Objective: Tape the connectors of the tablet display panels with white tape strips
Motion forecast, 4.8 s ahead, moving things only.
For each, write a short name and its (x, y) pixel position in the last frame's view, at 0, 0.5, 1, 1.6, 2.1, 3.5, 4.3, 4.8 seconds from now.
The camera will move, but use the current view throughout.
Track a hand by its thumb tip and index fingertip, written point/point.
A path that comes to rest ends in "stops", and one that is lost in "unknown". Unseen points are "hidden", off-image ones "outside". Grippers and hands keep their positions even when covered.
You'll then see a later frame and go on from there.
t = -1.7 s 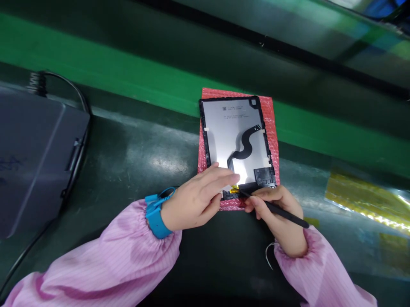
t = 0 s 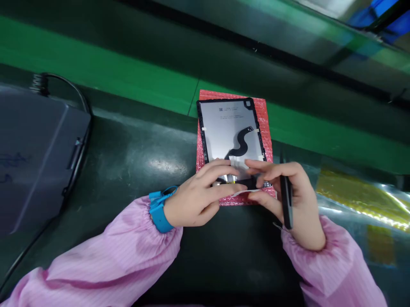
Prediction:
tablet display panel: (232, 143) (232, 143) (232, 143) (232, 143) (232, 143) (230, 149) (243, 146) (237, 146)
red bubble wrap sheet: (234, 148) (234, 148) (234, 148) (234, 148) (234, 148) (234, 148) (232, 156) (230, 155)
black tweezers: (286, 196) outside (348, 176) (245, 145) (242, 146) (262, 141) (272, 146) (263, 133)
white tape strip: (246, 192) (364, 166) (303, 160) (212, 148) (212, 150) (260, 37) stops
left hand: (214, 195)/(245, 192) (224, 177)/(233, 166) (216, 162)/(223, 145) (214, 158)/(218, 141) (213, 157)/(218, 141) (209, 178)/(209, 151) (208, 176)/(210, 148) (209, 180)/(216, 159)
right hand: (250, 194)/(265, 186) (355, 169)/outside (280, 167)/(326, 168) (216, 150)/(242, 143) (214, 149)/(238, 143) (252, 140)/(270, 138) (265, 141)/(272, 144) (255, 132)/(267, 133)

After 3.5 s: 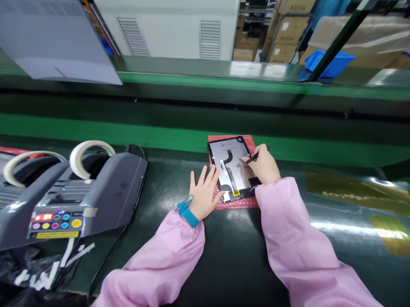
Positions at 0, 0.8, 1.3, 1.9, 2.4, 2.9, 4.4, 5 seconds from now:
tablet display panel: (233, 168) (242, 164) (238, 166) (238, 122) (86, 124) stops
red bubble wrap sheet: (233, 172) (235, 172) (234, 172) (236, 131) (228, 131) stops
black tweezers: (252, 159) (261, 161) (254, 153) (269, 115) (318, 119) outside (363, 245) (358, 248)
left hand: (222, 190)/(219, 171) (221, 189)/(219, 169) (222, 192)/(225, 176) (221, 191)/(221, 172) (216, 187)/(219, 171) (258, 223)/(270, 214) (281, 242)/(293, 230) (279, 241)/(291, 232)
right hand: (246, 159)/(256, 155) (255, 158)/(260, 159) (247, 154)/(257, 153) (256, 116)/(270, 114) (311, 98)/(311, 111) outside (354, 227)/(343, 234) (341, 234)/(338, 241)

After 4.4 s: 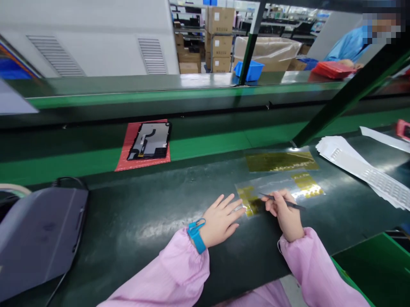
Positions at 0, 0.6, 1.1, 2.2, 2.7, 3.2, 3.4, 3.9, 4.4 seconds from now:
black tweezers: (283, 202) (283, 206) (281, 204) hidden hidden hidden (247, 172) stops
white tape strip: outside outside outside outside outside (66, 301) (113, 247) (149, 176) (154, 179)
small yellow tape piece: hidden hidden (257, 204) hidden hidden hidden (236, 171) (235, 170) (232, 169)
left hand: (237, 226)/(244, 211) (237, 226)/(244, 214) (237, 226)/(245, 213) outside outside outside (106, 255)/(112, 261) (146, 187)/(149, 186) (147, 194)/(150, 189)
right hand: (275, 192)/(274, 199) (270, 200)/(274, 207) (268, 199)/(273, 206) unknown

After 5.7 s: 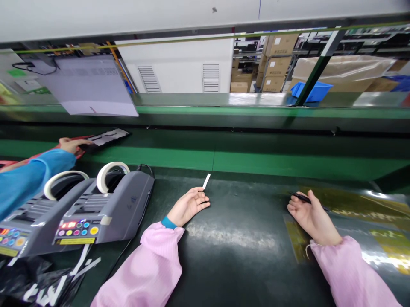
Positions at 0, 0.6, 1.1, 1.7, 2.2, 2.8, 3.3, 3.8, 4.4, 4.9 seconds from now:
left hand: (199, 193)/(202, 190) (200, 192)/(203, 190) (198, 203)/(203, 190) (199, 202)/(203, 191) (201, 197)/(203, 190) (201, 196)/(203, 189) (202, 196)/(204, 189) (201, 196)/(204, 189) (201, 192)/(200, 192) (201, 193)/(200, 193)

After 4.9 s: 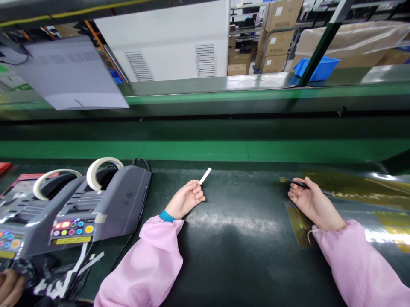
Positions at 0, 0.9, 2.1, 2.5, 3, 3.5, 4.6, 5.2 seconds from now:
black tweezers: (304, 186) (304, 186) (304, 186) (304, 186) (304, 186) (303, 186) (306, 187) (294, 195)
small yellow tape piece: (283, 180) (283, 180) (282, 180) (282, 180) (282, 180) (281, 180) (279, 179) (269, 177)
right hand: (305, 178)/(296, 181) (304, 178)/(296, 181) (303, 178)/(296, 181) (303, 178)/(296, 181) (303, 178)/(296, 181) (302, 179)/(295, 181) (299, 182)/(295, 181) (279, 189)/(279, 187)

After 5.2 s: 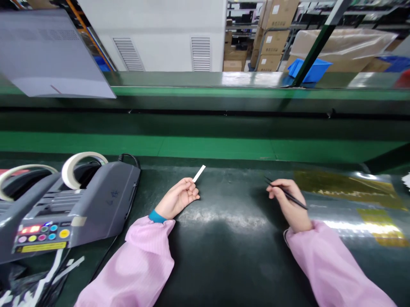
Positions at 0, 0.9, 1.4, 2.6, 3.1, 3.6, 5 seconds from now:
black tweezers: (287, 194) (243, 194) (242, 195) (248, 197) (246, 198) (246, 198) (286, 184)
small yellow tape piece: (263, 176) (230, 178) (229, 179) (244, 172) (244, 174) (244, 174) (250, 169)
right hand: (273, 188)/(272, 186) (237, 193)/(233, 192) (235, 194)/(231, 193) (246, 197)/(234, 194) (249, 198)/(233, 194) (248, 197)/(232, 195) (290, 175)/(270, 176)

